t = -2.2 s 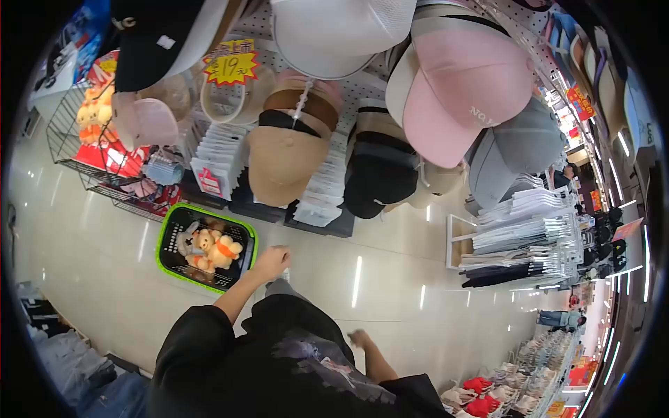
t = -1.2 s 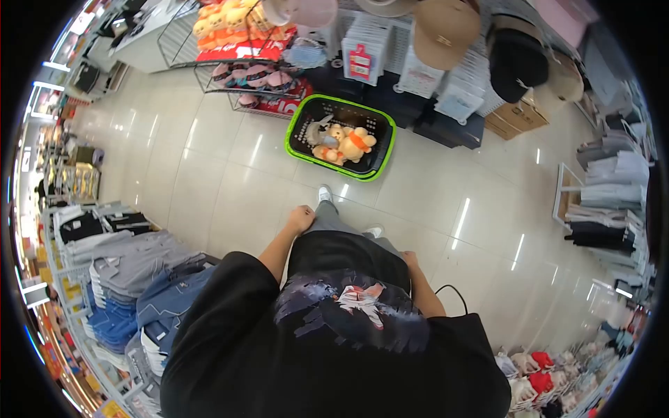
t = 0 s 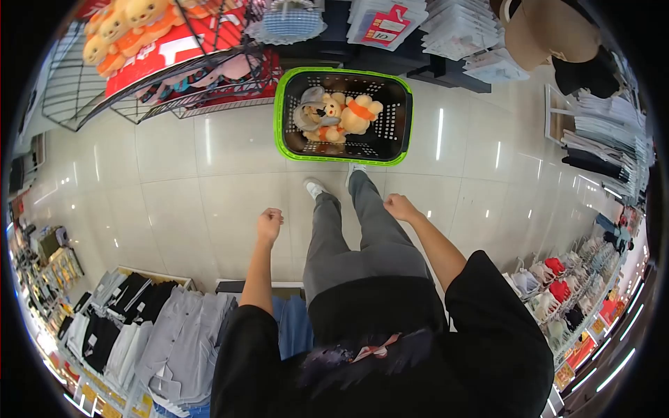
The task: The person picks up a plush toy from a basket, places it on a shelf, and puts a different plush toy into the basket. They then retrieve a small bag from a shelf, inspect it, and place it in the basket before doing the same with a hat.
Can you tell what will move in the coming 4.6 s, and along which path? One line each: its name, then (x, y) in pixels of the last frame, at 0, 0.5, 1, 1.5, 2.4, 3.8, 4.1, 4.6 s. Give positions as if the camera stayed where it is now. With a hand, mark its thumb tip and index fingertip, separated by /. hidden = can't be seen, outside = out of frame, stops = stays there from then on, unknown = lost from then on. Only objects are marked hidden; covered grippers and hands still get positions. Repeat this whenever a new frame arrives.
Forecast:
yellow plush bear in orange outfit: (361, 113) (361, 113) (355, 120) (364, 138) (294, 237) (182, 191) (174, 162) (133, 158)
left hand: (277, 212)/(280, 211) (352, 144)/(354, 146) (352, 122)/(355, 124) (364, 132)/(361, 133) (289, 254)/(286, 243) (181, 226)/(182, 220) (166, 190)/(172, 186) (118, 181)/(125, 177)
right hand: (385, 203)/(388, 203) (375, 127)/(379, 129) (360, 115)/(365, 105) (363, 152)/(366, 143) (298, 261)/(303, 254) (190, 206)/(193, 203) (169, 186)/(173, 179) (133, 172)/(143, 169)

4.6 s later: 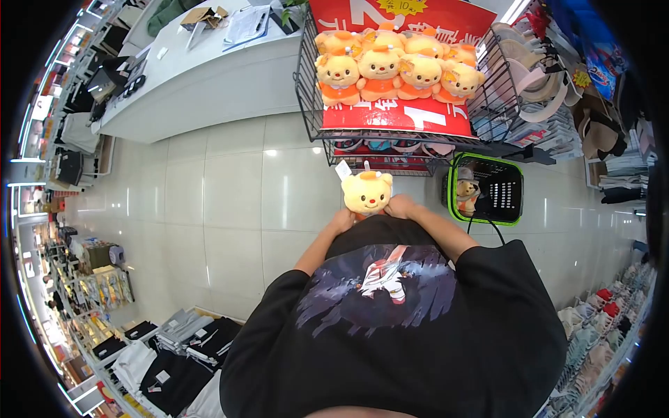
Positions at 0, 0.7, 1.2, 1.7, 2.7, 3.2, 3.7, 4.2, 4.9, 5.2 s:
yellow plush bear in orange outfit: (367, 195) (352, 117) (349, 100) (339, 98) stops
left hand: (354, 212)/(356, 211) (324, 126)/(323, 122) (335, 104)/(335, 106) (336, 106)/(336, 106) (342, 112)/(350, 113) (365, 184)/(372, 187) (406, 228)/(408, 233) (469, 272)/(466, 277) (494, 237)/(492, 237) (488, 227)/(486, 225)
right hand: (386, 207)/(390, 207) (362, 124)/(357, 112) (368, 100)/(364, 94) (350, 104)/(353, 94) (359, 120)/(363, 115) (367, 187)/(365, 186) (408, 233)/(407, 233) (469, 274)/(468, 276) (494, 273)/(493, 275) (511, 260)/(509, 263)

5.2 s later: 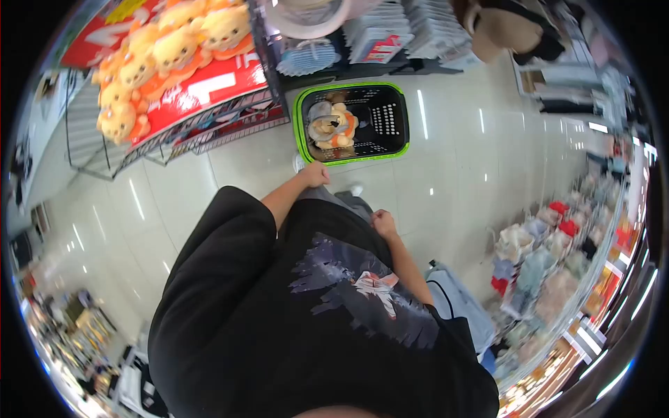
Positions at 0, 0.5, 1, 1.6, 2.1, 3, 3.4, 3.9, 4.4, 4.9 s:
beige sun visor: (324, 122) (324, 122) (324, 122) (323, 126) (353, 144) (408, 180) (449, 187) (442, 175) (465, 82) (476, 14)
left hand: (328, 182)/(325, 180) (270, 183)/(273, 184) (351, 208)/(353, 209) (323, 180)/(324, 180) (353, 200)/(343, 179) (412, 188)/(408, 176) (451, 192)/(448, 183) (434, 171)/(428, 164) (470, 71)/(463, 51) outside
right hand: (373, 215)/(372, 218) (366, 150)/(368, 150) (349, 130)/(347, 121) (330, 131)/(332, 128) (362, 176)/(359, 173) (437, 188)/(437, 182) (472, 186)/(472, 182) (464, 166)/(463, 159) (498, 71)/(495, 61) outside

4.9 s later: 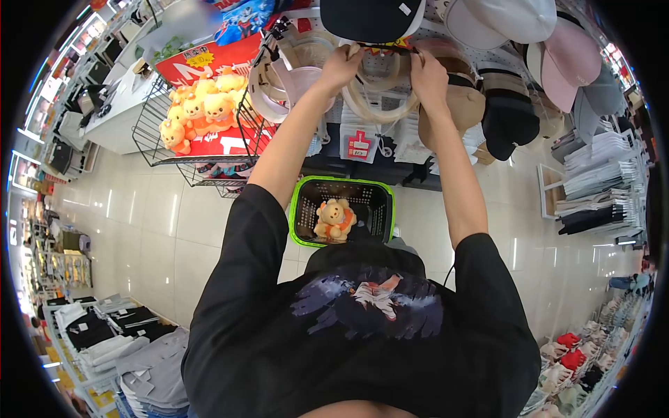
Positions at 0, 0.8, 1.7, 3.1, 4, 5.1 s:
left hand: (362, 51)/(359, 54) (363, 80)/(348, 59) (292, 301)/(289, 298) (353, 273)/(350, 270) (295, 260)/(295, 261) (339, 241)/(340, 242)
right hand: (415, 55)/(417, 51) (401, 95)/(406, 97) (409, 228)/(407, 230) (391, 275)/(393, 270) (360, 258)/(363, 261) (349, 237)/(351, 239)

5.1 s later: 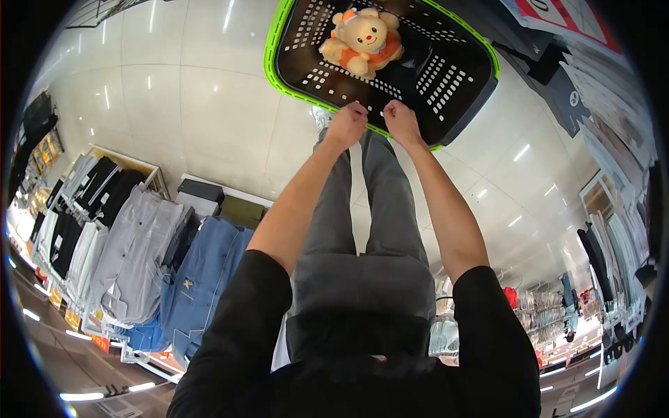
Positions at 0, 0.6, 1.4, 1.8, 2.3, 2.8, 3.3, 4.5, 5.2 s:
yellow plush bear in orange outfit: (346, 57) (346, 57) (350, 60) (372, 91) (249, 197) (216, 222) (184, 163) hidden hidden
left hand: (362, 118)/(364, 116) (349, 70)/(346, 70) (356, 73)/(358, 77) (328, 102)/(327, 105) (250, 222)/(278, 218) (213, 279)/(202, 253) (167, 224)/(164, 212) unknown
right hand: (385, 111)/(386, 113) (388, 75)/(390, 78) (368, 73)/(372, 64) (386, 110)/(397, 104) (259, 263)/(257, 251) (228, 269)/(216, 242) (204, 202)/(193, 185) unknown

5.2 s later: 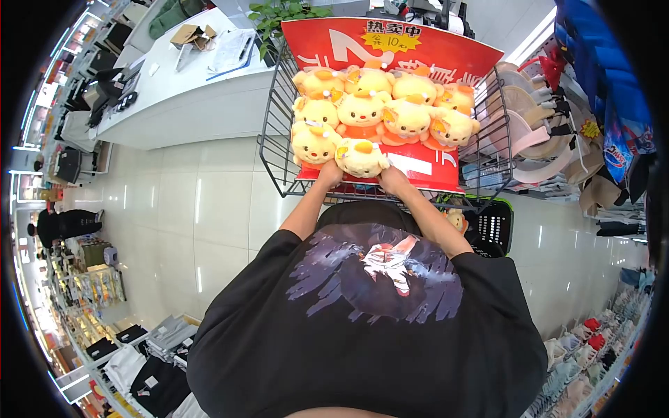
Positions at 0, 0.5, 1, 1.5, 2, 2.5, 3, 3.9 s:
yellow plush bear in orange outfit: (361, 159) (367, 150) stops
left hand: (343, 163)/(345, 163) (346, 156)/(351, 158) (353, 165)/(354, 165) (419, 216)/(419, 216) (444, 267)/(446, 268) (441, 298)/(444, 300) (448, 320)/(450, 321) (481, 290)/(479, 291)
right hand: (379, 172)/(382, 172) (381, 164)/(390, 149) (378, 178)/(386, 163) (428, 221)/(428, 216) (446, 270)/(444, 267) (443, 302)/(442, 299) (453, 323)/(455, 325) (505, 285)/(506, 286)

